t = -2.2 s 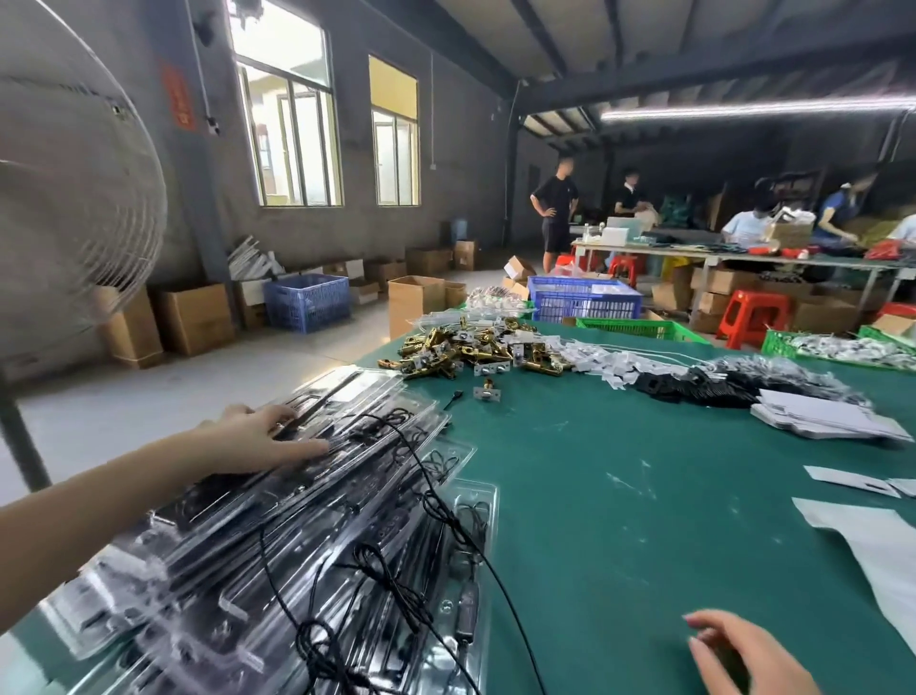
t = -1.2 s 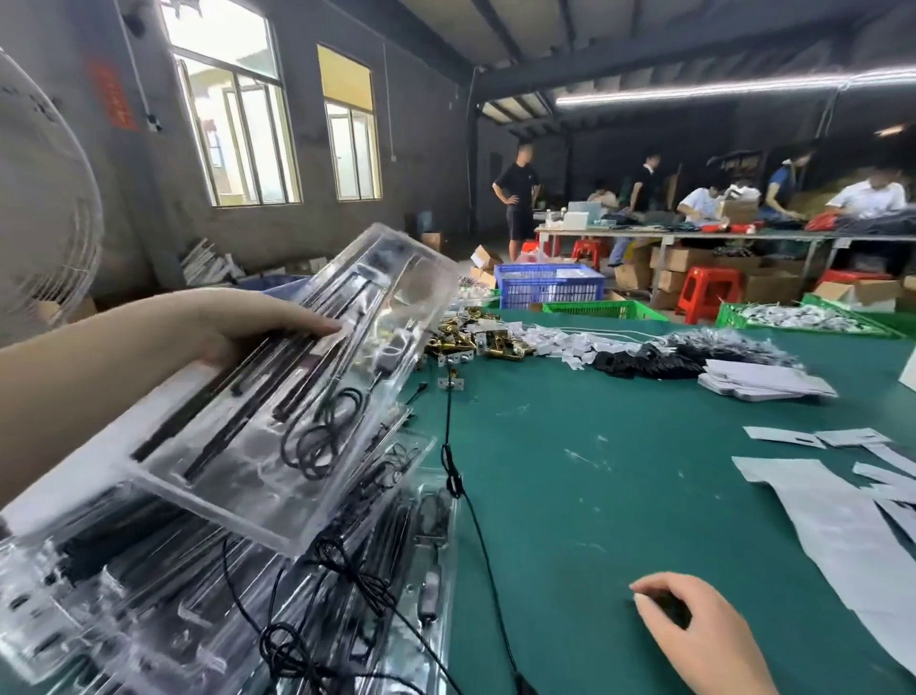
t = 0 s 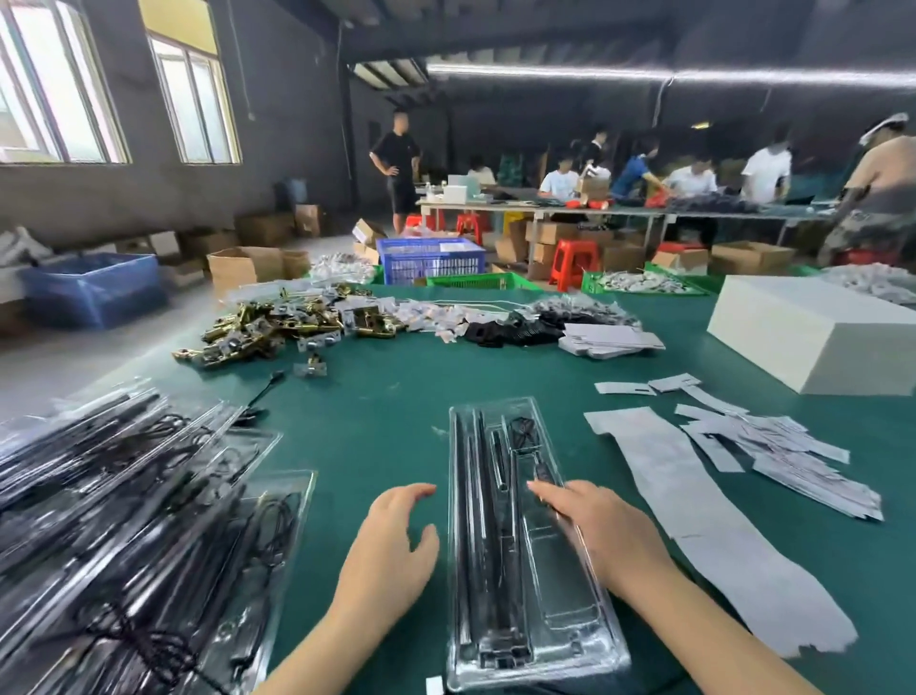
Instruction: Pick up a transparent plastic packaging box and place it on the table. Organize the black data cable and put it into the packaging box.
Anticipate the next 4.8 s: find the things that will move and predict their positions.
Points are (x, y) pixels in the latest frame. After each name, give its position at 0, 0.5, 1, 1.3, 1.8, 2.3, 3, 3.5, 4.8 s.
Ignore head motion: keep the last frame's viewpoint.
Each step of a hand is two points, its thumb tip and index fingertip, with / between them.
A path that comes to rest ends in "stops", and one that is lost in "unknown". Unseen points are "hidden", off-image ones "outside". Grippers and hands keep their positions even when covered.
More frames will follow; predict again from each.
transparent plastic packaging box with black parts: (515, 530) (501, 521) (502, 493) (470, 484) (464, 514) stops
black USB data cable: (652, 675) (713, 662) (695, 593) (673, 513) (541, 439) (532, 496) (512, 486) (508, 482) (500, 494)
left hand: (428, 529)/(435, 489) (413, 538)/(433, 506) (546, 615)/(550, 547) (497, 591)/(506, 535) (565, 462)/(550, 394) (555, 509)/(552, 502) (525, 480)/(531, 499) (526, 480)/(524, 501) (512, 498)/(519, 484)
right hand: (558, 498)/(527, 466) (635, 551)/(631, 525) (626, 507)/(626, 518) (719, 537)/(690, 494) (559, 447)/(546, 379) (623, 503)/(610, 519) (597, 542)/(585, 522) (602, 519)/(585, 520) (568, 569)/(574, 573)

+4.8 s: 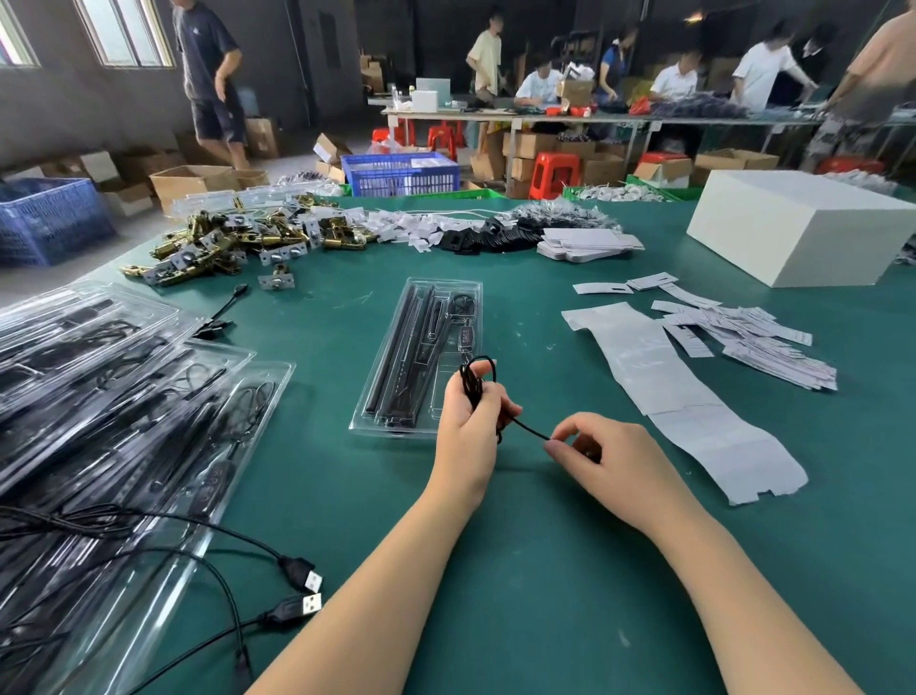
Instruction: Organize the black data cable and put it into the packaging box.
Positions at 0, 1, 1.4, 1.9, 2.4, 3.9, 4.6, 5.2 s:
transparent plastic packaging box with black parts: (425, 351) (425, 351) (425, 351) (425, 351) (425, 351) (451, 384) (459, 384) (464, 380)
black USB data cable: (479, 388) (523, 414) (535, 410) (544, 408) (559, 423) (548, 456) (535, 462) (524, 446)
left hand: (491, 382)/(497, 368) (537, 402)/(535, 414) (551, 415)/(547, 415) (553, 418)/(541, 406) (580, 439)/(520, 383) (519, 437)/(522, 414) (505, 423)/(491, 406) (460, 494)/(472, 438)
right hand: (545, 442)/(551, 445) (549, 424)/(544, 411) (544, 425)/(541, 412) (528, 419)/(527, 417) (551, 405)/(535, 432) (526, 410)/(526, 453) (518, 396)/(513, 435) (529, 401)/(519, 424)

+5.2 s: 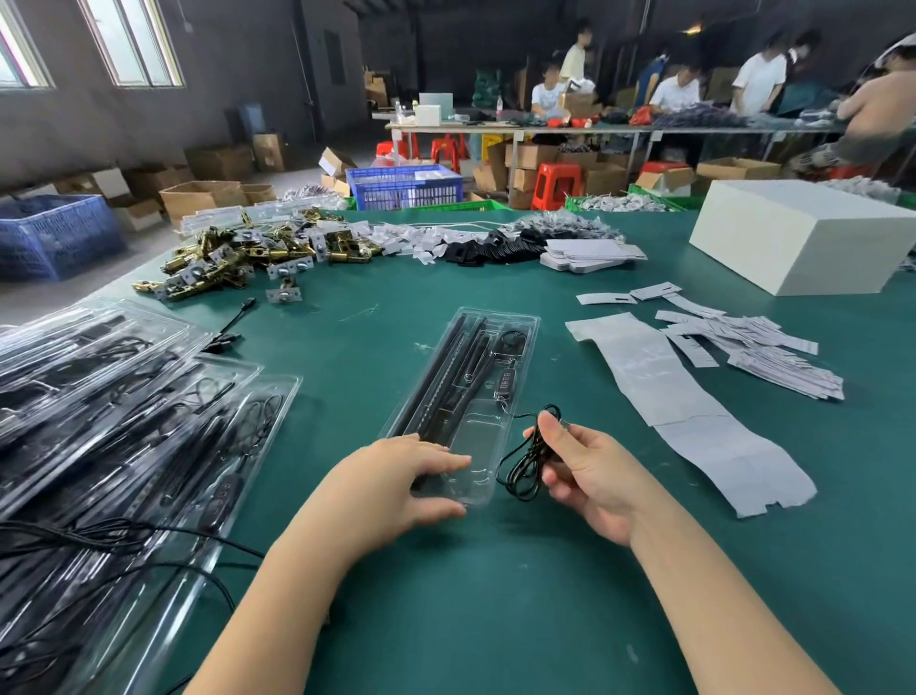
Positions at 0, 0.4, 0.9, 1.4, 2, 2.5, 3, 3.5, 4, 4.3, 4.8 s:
black USB data cable: (530, 459) (535, 448) (526, 445) (530, 440) (522, 443) (509, 450) (499, 464) (494, 457) (496, 431) stops
left hand: (467, 507)/(477, 451) (461, 480)/(459, 477) (471, 471)/(457, 473) (479, 475)/(461, 481) (477, 463)/(459, 471) (480, 462)/(461, 469) (480, 462)/(462, 470) (482, 464)/(464, 474) stops
right hand: (534, 414)/(525, 436) (549, 409)/(533, 431) (531, 415)/(528, 430) (526, 424)/(525, 425) (512, 439)/(517, 431) (504, 465)/(502, 445) (482, 482)/(483, 451) (468, 499)/(459, 469) (488, 462)/(483, 421) (517, 449)/(513, 446) (511, 440)/(528, 414)

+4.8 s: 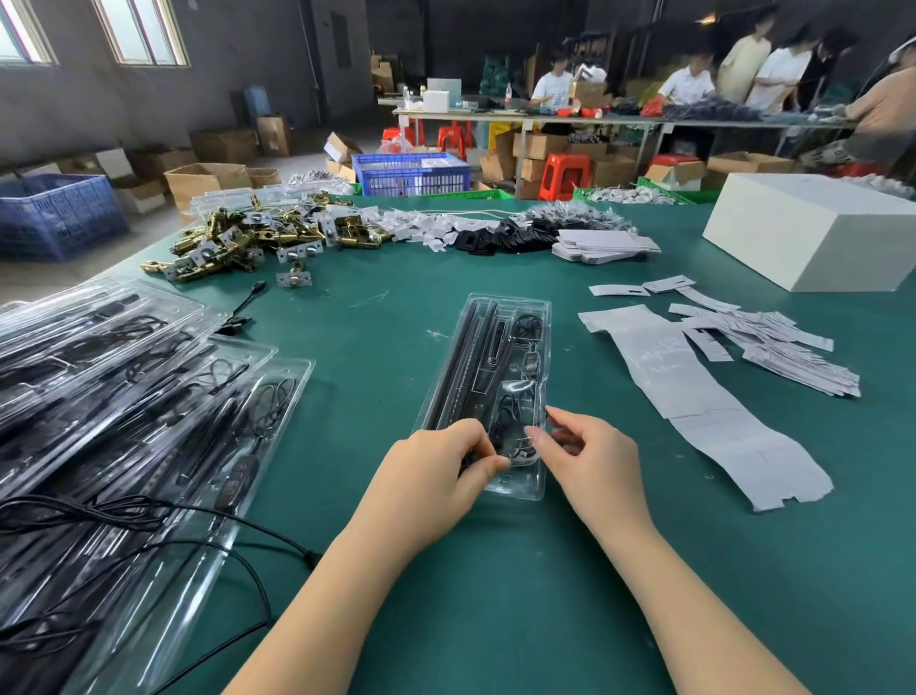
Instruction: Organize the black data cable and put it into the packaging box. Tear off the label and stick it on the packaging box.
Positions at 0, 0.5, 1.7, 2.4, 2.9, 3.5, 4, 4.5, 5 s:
small white label with black mark: hidden hidden hidden hidden hidden hidden hidden (666, 374) (590, 359)
pile of small white labels: (780, 348) (780, 348) (780, 348) (780, 348) (773, 339) (753, 330) (711, 379) (703, 416) (707, 414)
long white backing paper strip: (703, 404) (703, 404) (703, 404) (703, 404) (703, 404) (703, 404) (670, 422) (647, 433) (647, 433)
left hand: (504, 458)/(481, 466) (509, 468)/(490, 470) (502, 466)/(491, 465) (510, 488)/(522, 427) (521, 457)/(528, 414) (533, 474)/(528, 482) (528, 461)/(528, 415) (517, 465)/(501, 419) (520, 465)/(499, 433)
right hand: (528, 429)/(544, 403) (516, 440)/(526, 427) (517, 428)/(521, 406) (515, 432)/(526, 408) (720, 339)/(744, 324) (734, 329)/(749, 334) (658, 380)/(678, 363) (687, 378)/(694, 407) (588, 358)/(617, 347)

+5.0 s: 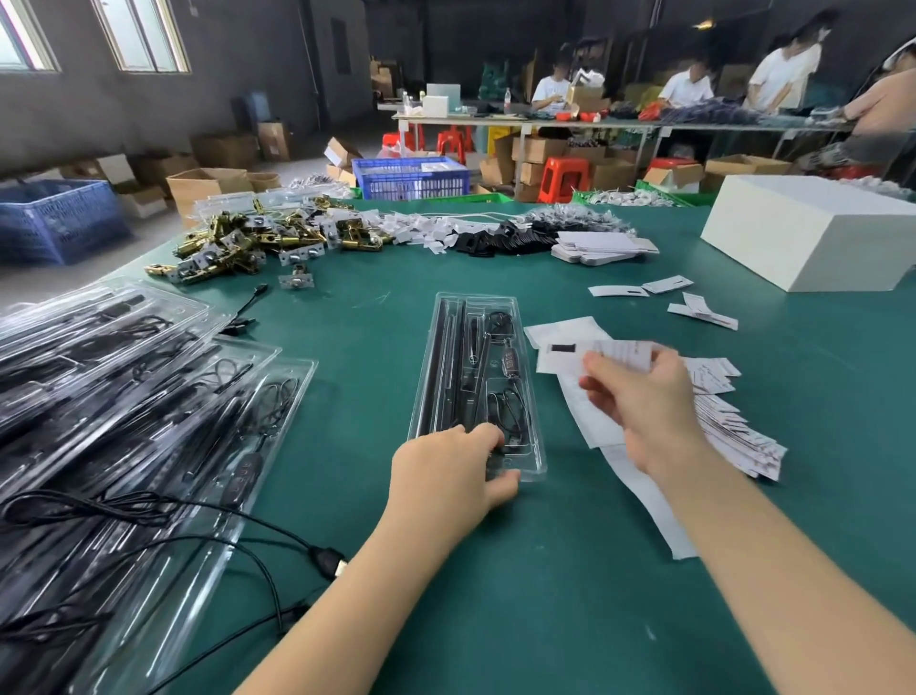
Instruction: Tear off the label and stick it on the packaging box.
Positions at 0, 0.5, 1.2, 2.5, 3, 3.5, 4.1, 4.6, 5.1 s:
small white label with black mark: (590, 357) (570, 416) (542, 432) (514, 418) (508, 408) stops
left hand: (522, 461)/(501, 430) (534, 485)/(497, 466) (507, 455)/(481, 465) (508, 461)/(483, 469) (507, 462)/(482, 468) (511, 462)/(484, 465) (510, 464)/(482, 467) (513, 473)/(484, 473) (537, 458)/(481, 440)
right hand: (587, 356)/(616, 345) (575, 383)/(586, 381) (540, 419)/(533, 411) (536, 409)/(539, 389) (526, 417)/(538, 390) (570, 406)/(554, 392) (530, 427)/(527, 375) (540, 408)/(534, 374) (511, 422)/(525, 392)

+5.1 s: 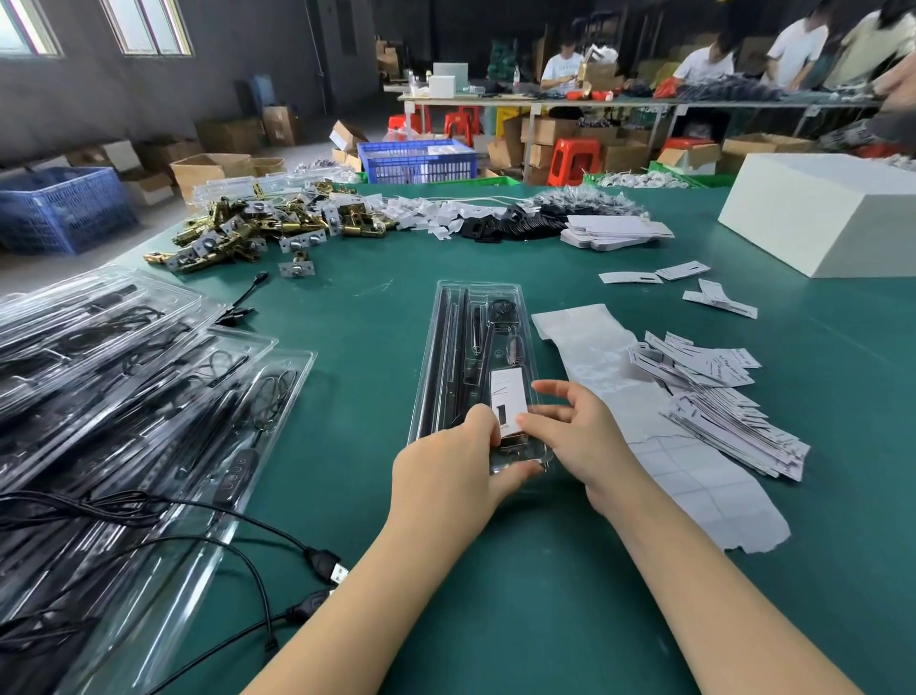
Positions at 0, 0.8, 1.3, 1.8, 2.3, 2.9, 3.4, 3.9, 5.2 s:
transparent plastic packaging box with black parts: (479, 371) (481, 373) (481, 369) (477, 369) (476, 370) (477, 370) (467, 374) (472, 374) (504, 360)
small white label with black mark: (508, 401) (513, 405) (514, 402) (513, 401) (512, 399) (513, 401) (512, 400) (519, 408) (534, 386)
left hand: (542, 457)/(484, 436) (538, 457)/(503, 422) (538, 456)/(502, 422) (540, 458)/(502, 426) (527, 453)/(503, 424) (531, 452)/(506, 418) (536, 518)/(505, 487) (513, 514)/(506, 473) (502, 414)/(492, 404)
right hand: (516, 417)/(531, 385) (521, 417)/(534, 376) (508, 415)/(511, 409) (511, 413)/(510, 411) (509, 413)/(513, 402) (514, 409)/(507, 406) (523, 401)/(520, 412) (558, 408)/(543, 422) (526, 438)/(513, 441)

